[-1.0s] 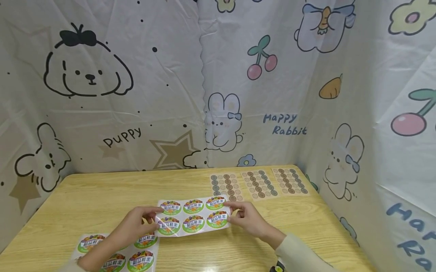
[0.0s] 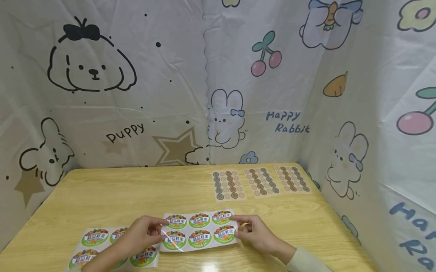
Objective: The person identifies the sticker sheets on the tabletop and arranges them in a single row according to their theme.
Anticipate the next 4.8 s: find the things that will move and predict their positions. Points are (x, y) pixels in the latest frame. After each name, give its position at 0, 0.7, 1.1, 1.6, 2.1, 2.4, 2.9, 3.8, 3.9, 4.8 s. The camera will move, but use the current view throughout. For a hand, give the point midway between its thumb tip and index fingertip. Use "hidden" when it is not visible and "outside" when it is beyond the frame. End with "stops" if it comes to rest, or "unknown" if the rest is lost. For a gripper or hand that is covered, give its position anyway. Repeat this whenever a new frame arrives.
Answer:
white sheet of green oval fruit stickers: (200, 230) (200, 238) stops
left hand: (170, 228) (171, 236) (171, 239) stops
right hand: (231, 224) (231, 232) (232, 235) (231, 236) (231, 237) stops

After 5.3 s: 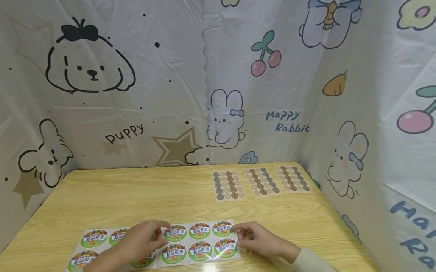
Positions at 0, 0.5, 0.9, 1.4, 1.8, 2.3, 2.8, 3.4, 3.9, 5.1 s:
left hand: (172, 233) (178, 221) (182, 212) (183, 203) (188, 197) (196, 193) (196, 189) (202, 187) (205, 185) (214, 191)
right hand: (232, 235) (233, 225) (236, 217) (239, 209) (240, 201) (241, 196) (241, 192) (240, 188) (239, 184) (233, 189)

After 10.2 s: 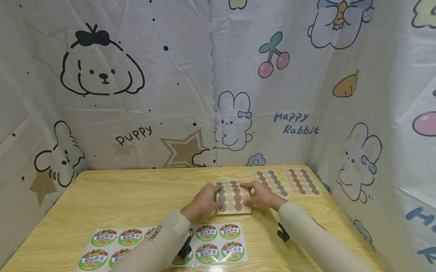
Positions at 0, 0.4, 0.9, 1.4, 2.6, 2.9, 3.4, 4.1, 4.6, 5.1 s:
tan sheet of small round stickers: (232, 196) (233, 198) (235, 202) (240, 207) (254, 222) (257, 225) (264, 230) (264, 236) stops
left hand: (222, 193) (222, 195) (223, 197) (225, 202) (238, 217) (241, 220) (248, 225) (249, 233) (247, 238) (246, 241)
right hand: (241, 192) (242, 193) (243, 195) (247, 199) (261, 214) (264, 217) (270, 223) (271, 230) stops

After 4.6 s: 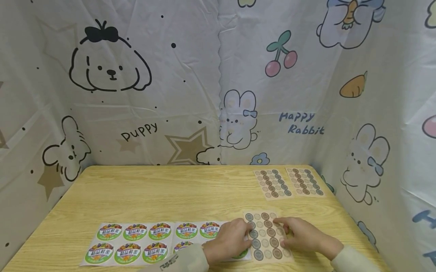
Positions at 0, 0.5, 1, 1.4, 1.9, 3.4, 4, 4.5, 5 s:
left hand: (251, 237) (250, 239) (252, 235) (251, 233) (252, 231) (235, 209) (233, 204) (232, 201) (228, 200)
right hand: (274, 230) (274, 231) (274, 230) (273, 228) (272, 220) (269, 199) (272, 192) (276, 186) (278, 186)

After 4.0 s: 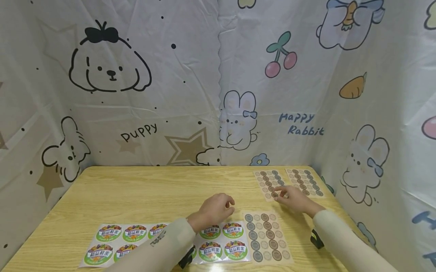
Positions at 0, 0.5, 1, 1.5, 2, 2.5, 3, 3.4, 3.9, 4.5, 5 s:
tan sheet of small round stickers: (272, 182) (272, 182) (271, 184) (263, 184) (250, 187) (235, 187) (226, 189) stops
left hand: (233, 205) (232, 202) (228, 201) (224, 200) (219, 199) (217, 194) stops
right hand: (272, 192) (276, 186) (278, 187) (268, 189) (255, 190) (241, 191) (231, 193) stops

